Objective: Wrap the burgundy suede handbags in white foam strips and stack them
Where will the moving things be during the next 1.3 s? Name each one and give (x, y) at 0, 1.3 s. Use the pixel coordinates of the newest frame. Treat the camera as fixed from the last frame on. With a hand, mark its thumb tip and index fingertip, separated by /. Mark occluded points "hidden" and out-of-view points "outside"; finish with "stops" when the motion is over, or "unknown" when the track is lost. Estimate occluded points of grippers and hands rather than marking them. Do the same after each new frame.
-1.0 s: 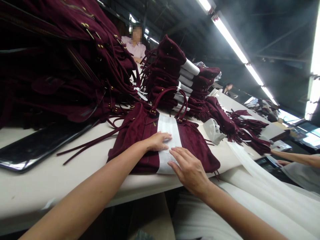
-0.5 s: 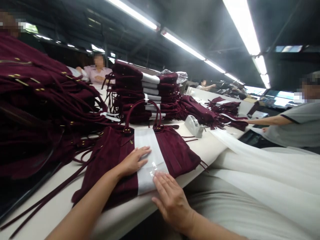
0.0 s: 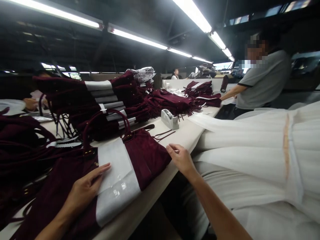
left hand: (107, 175)/(109, 167) (43, 215)/(58, 197)
right hand: (167, 147)/(167, 146) (166, 155)/(167, 158)

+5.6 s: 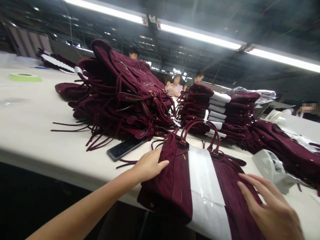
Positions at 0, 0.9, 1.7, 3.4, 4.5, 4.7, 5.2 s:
burgundy suede handbag with white foam band: (202, 187) (204, 188) (203, 188) (193, 161) (196, 187) (193, 187) (197, 187)
left hand: (167, 162)/(164, 155) (158, 173)/(159, 170) (149, 175)/(150, 189) (144, 172)/(141, 172) (150, 167)/(158, 165) (150, 164)/(156, 161) unknown
right hand: (244, 188)/(240, 174) (174, 151)/(172, 154) (167, 152)/(169, 151) (190, 144)/(188, 140) unknown

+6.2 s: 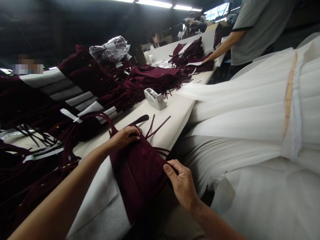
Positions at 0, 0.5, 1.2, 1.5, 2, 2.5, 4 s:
burgundy suede handbag with white foam band: (102, 197) (102, 201) (102, 208) outside outside hidden (85, 218)
left hand: (140, 138)/(140, 138) (147, 138)/(145, 136) outside/(101, 194) outside outside unknown
right hand: (164, 165)/(162, 170) (163, 163)/(163, 160) (150, 172)/(149, 168) (132, 169)/(133, 158) unknown

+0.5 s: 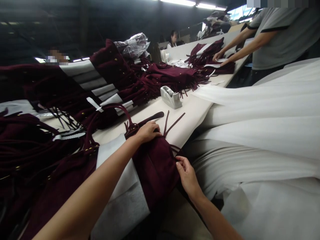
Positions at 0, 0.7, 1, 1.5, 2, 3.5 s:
burgundy suede handbag with white foam band: (118, 187) (118, 193) (87, 215) (70, 221) hidden (103, 199)
left hand: (161, 134)/(159, 132) (127, 225)/(122, 180) outside/(97, 218) outside/(107, 218) unknown
right hand: (176, 161)/(175, 158) (166, 168)/(163, 163) (154, 161)/(151, 151) unknown

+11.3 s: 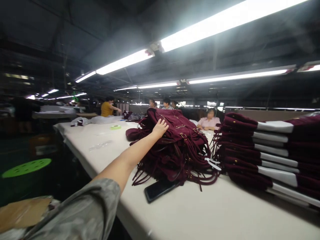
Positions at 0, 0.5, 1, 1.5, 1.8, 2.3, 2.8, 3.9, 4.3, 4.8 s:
burgundy suede handbag with gold zipper: (173, 121) (171, 125) (195, 178) outside outside outside outside outside stops
left hand: (165, 129)/(168, 126) (175, 128)/(176, 126) (253, 229)/(256, 223) (198, 221)/(193, 202) (175, 217)/(166, 204) outside outside unknown

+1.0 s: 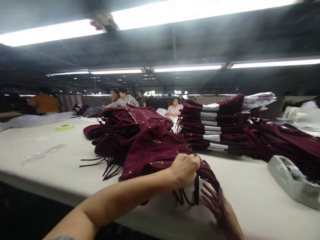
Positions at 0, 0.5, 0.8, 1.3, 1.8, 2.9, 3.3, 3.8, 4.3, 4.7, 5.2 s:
burgundy suede handbag with gold zipper: (160, 153) (181, 198) (179, 200) (194, 222) (212, 218) (198, 193) stops
left hand: (193, 170)/(195, 166) (163, 181)/(160, 171) (148, 187)/(141, 182) outside/(155, 233) (165, 232)/(155, 201) unknown
right hand: (218, 190)/(206, 185) outside/(254, 238) outside outside/(262, 232) (295, 227)/(296, 227) outside unknown

